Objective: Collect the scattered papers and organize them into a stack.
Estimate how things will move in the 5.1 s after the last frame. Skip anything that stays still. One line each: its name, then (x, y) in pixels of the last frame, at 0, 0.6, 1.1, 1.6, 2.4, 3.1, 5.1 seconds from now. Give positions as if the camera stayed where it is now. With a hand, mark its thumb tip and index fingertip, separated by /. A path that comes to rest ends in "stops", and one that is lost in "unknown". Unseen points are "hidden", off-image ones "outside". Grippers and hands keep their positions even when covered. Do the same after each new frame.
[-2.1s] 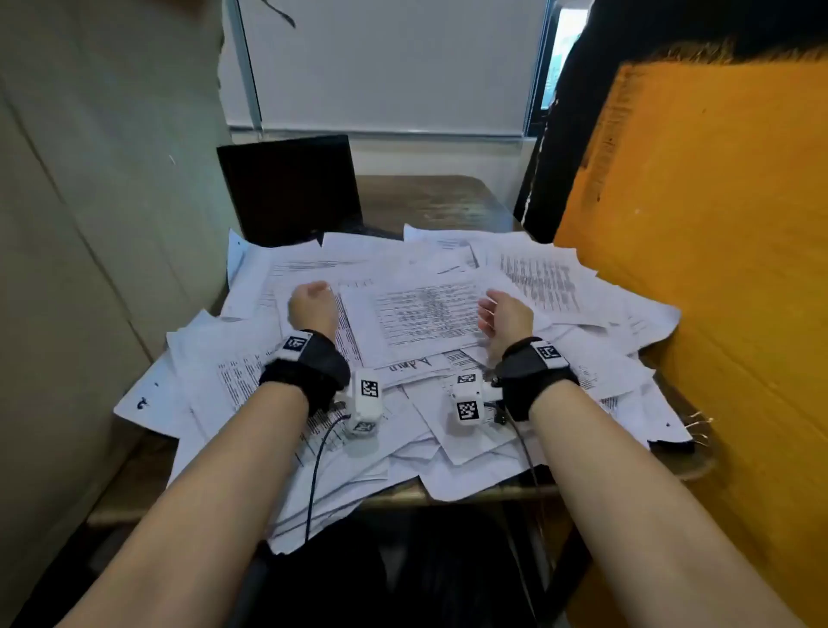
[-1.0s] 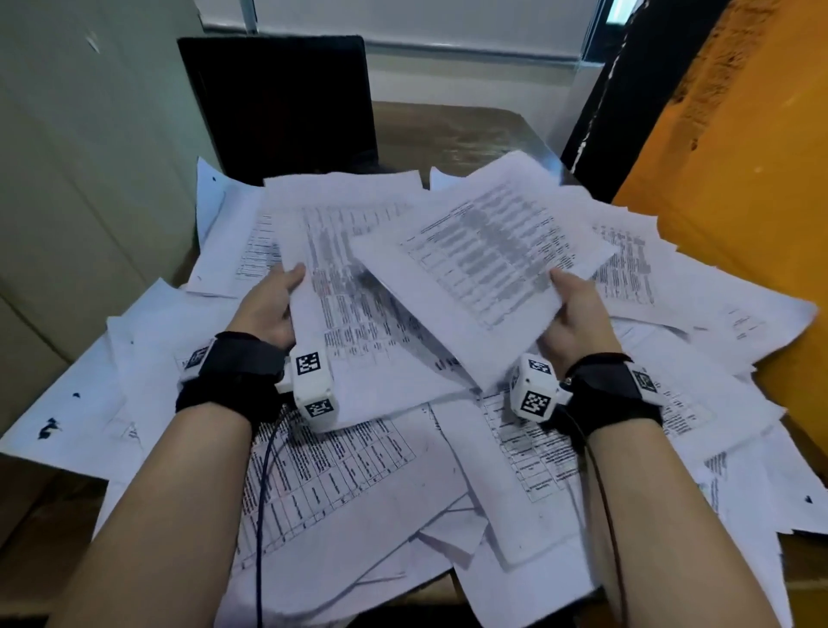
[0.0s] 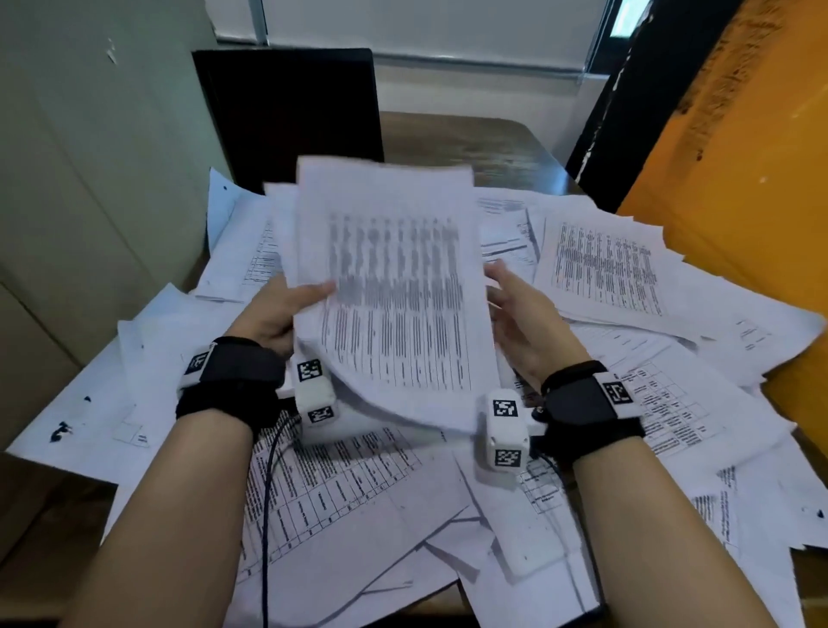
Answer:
stack of printed papers: (392, 295) (352, 199) (408, 304) (410, 260) (432, 207) (426, 307) (421, 335)
loose printed sheets with ink blot: (116, 388) (116, 388) (116, 388) (116, 388) (116, 388) (252, 386) (182, 385)
left hand: (335, 289)/(349, 277) (286, 223)/(311, 217) (340, 296)/(345, 295) (327, 240)/(333, 236) (358, 197)/(357, 196) (253, 352)/(231, 356) (171, 401)/(86, 428)
right hand: (489, 266)/(463, 276) (374, 367)/(376, 309) (498, 285)/(475, 299) (467, 276)/(474, 226) (465, 266)/(468, 257) (473, 349)/(478, 335) (472, 350)/(479, 350)

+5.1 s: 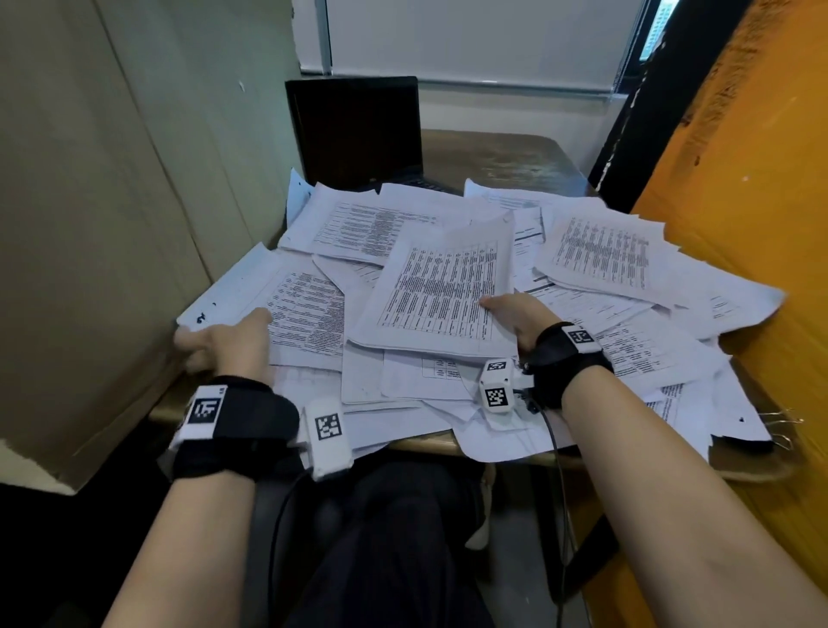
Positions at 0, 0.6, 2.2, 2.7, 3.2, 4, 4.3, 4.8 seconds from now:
stack of printed papers: (440, 287) (446, 281) (441, 270) (436, 270) (433, 240) (439, 236) (435, 230) (421, 234)
loose printed sheets with ink blot: (272, 304) (327, 217) (409, 237) (410, 220) (407, 195) (403, 200) (384, 186) (346, 180)
left hand: (268, 307)/(210, 327) (334, 252)/(326, 252) (366, 253)/(374, 261) (373, 250)/(379, 238) (366, 233)/(376, 232) (373, 234)/(387, 246) (351, 218)/(371, 231) (345, 231)/(366, 236)
right hand: (478, 299)/(486, 305) (477, 295)/(490, 306) (517, 275)/(510, 273) (547, 264)/(545, 263) (525, 216)/(517, 225) (520, 226)/(498, 235) (514, 255)/(509, 257) (497, 288)/(496, 269)

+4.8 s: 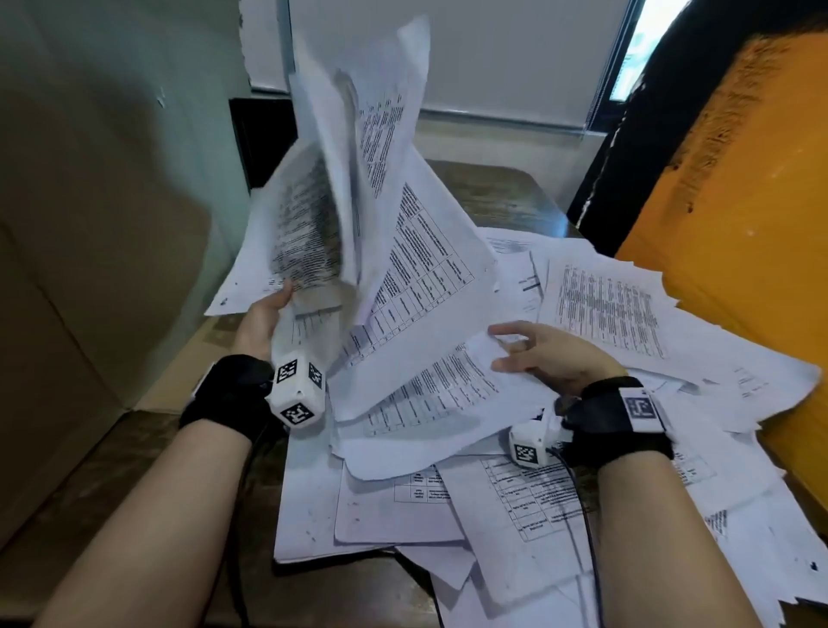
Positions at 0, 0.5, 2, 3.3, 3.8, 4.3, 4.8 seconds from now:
stack of printed papers: (395, 291) (399, 288) (397, 278) (405, 363) (405, 380) (426, 359) (446, 369)
loose printed sheets with ink blot: (298, 227) (315, 223) (378, 238) hidden hidden hidden hidden
printed sheet marked Admin: hidden hidden hidden hidden (507, 329) (426, 337) (449, 369)
left hand: (298, 286)/(323, 296) (299, 278)/(329, 287) (320, 270)/(345, 262) (324, 304)/(307, 278) (368, 283)/(368, 282) (368, 275)/(386, 291) (365, 309)/(360, 284)
right hand: (489, 361)/(486, 334) (507, 333)/(512, 321) (502, 292)/(450, 348) unknown

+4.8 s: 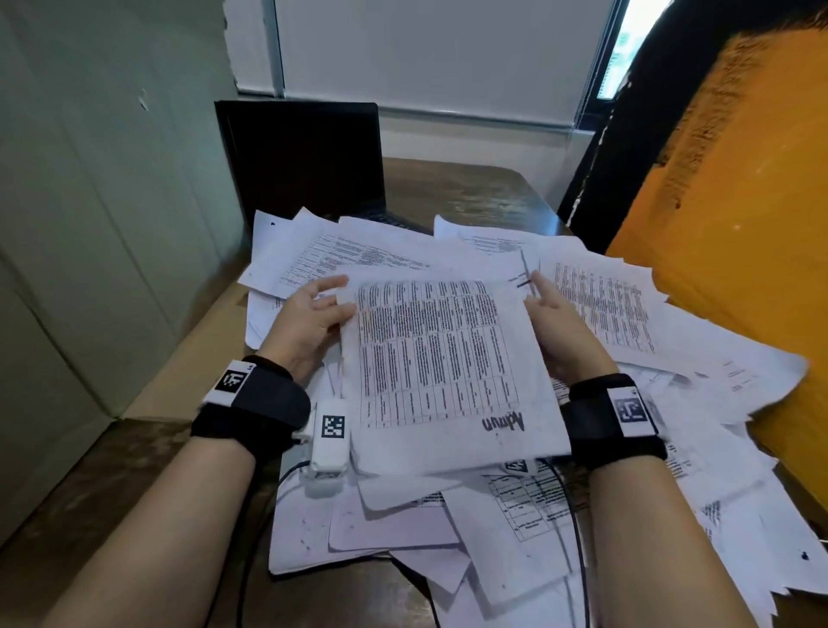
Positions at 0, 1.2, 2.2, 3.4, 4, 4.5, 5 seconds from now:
stack of printed papers: (440, 369) (419, 363) (459, 220) (420, 305) (414, 307) (425, 307) (405, 281)
printed sheet marked Admin: (442, 369) (420, 363) hidden hidden hidden hidden hidden
left hand: (356, 311)/(351, 285) (366, 329)/(341, 308) (322, 129)/(319, 124) (341, 320)/(360, 320) (344, 323)/(364, 320) (352, 321)/(362, 306) (347, 295)/(347, 276)
right hand: (503, 304)/(531, 273) (458, 331)/(475, 333) (555, 190)/(575, 161) (485, 317)/(485, 310) (483, 340)/(488, 341) (479, 327)/(475, 335) (472, 350)/(460, 308)

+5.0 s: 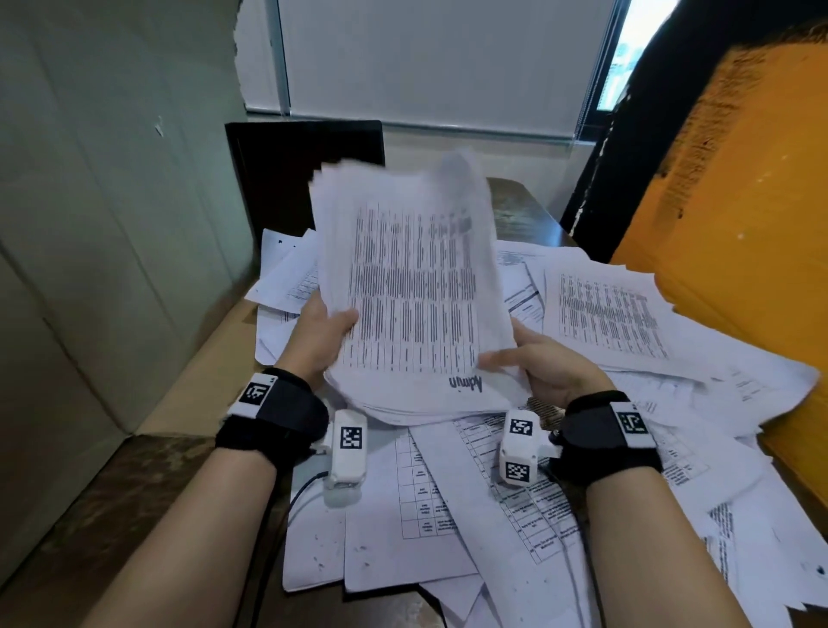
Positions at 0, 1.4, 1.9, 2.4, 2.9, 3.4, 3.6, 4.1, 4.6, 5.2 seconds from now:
stack of printed papers: (411, 295) (450, 245) (424, 250) (425, 377) (425, 376) (426, 366) (424, 365) (422, 367) (426, 376) (423, 378)
left hand: (355, 310)/(354, 291) (359, 242)/(354, 244) (361, 284)/(374, 292) (359, 384)/(365, 382) (351, 374)/(354, 395) (348, 377)/(350, 402) (347, 378)/(345, 405) (345, 378)/(349, 402) (358, 374)/(359, 392) (365, 377)/(355, 389)
right hand: (479, 363)/(467, 321) (501, 296)/(503, 282) (521, 336)/(519, 331) (521, 408)/(530, 410) (520, 379)/(531, 390) (519, 368)/(502, 374) (511, 369)/(494, 366) (508, 360)/(499, 375) (514, 362)/(523, 377) (516, 383)/(529, 388)

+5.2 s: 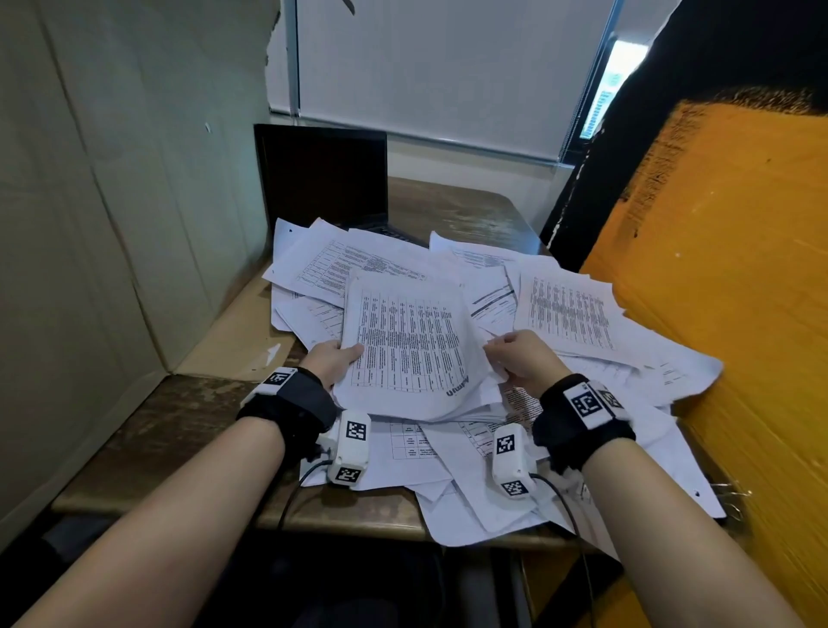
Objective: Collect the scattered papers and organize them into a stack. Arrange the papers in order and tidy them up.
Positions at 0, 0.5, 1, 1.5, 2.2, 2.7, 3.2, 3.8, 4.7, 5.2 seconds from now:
stack of printed papers: (411, 347) (408, 346) (414, 362) (416, 343) (456, 201) (440, 263) (448, 265) (428, 313) (441, 281) (412, 340)
printed sheet with table: hidden (514, 232) (414, 274) (416, 341) hidden hidden hidden hidden hidden hidden
left hand: (363, 345)/(353, 357) (351, 344)/(346, 362) (361, 345)/(351, 361) (370, 339)/(362, 346) (349, 167)/(351, 160) (351, 185)/(350, 190) (373, 274)/(371, 288) (329, 269)/(338, 259) (355, 266)/(354, 285) (345, 316)/(344, 286)
right hand: (486, 353)/(495, 355) (599, 224)/(597, 230) (512, 340)/(501, 334) (486, 371)/(486, 369) (498, 226)/(501, 208) (497, 216)/(500, 214) (485, 287)/(482, 284) (556, 320)/(554, 292) (517, 315)/(513, 312) (462, 360)/(455, 354)

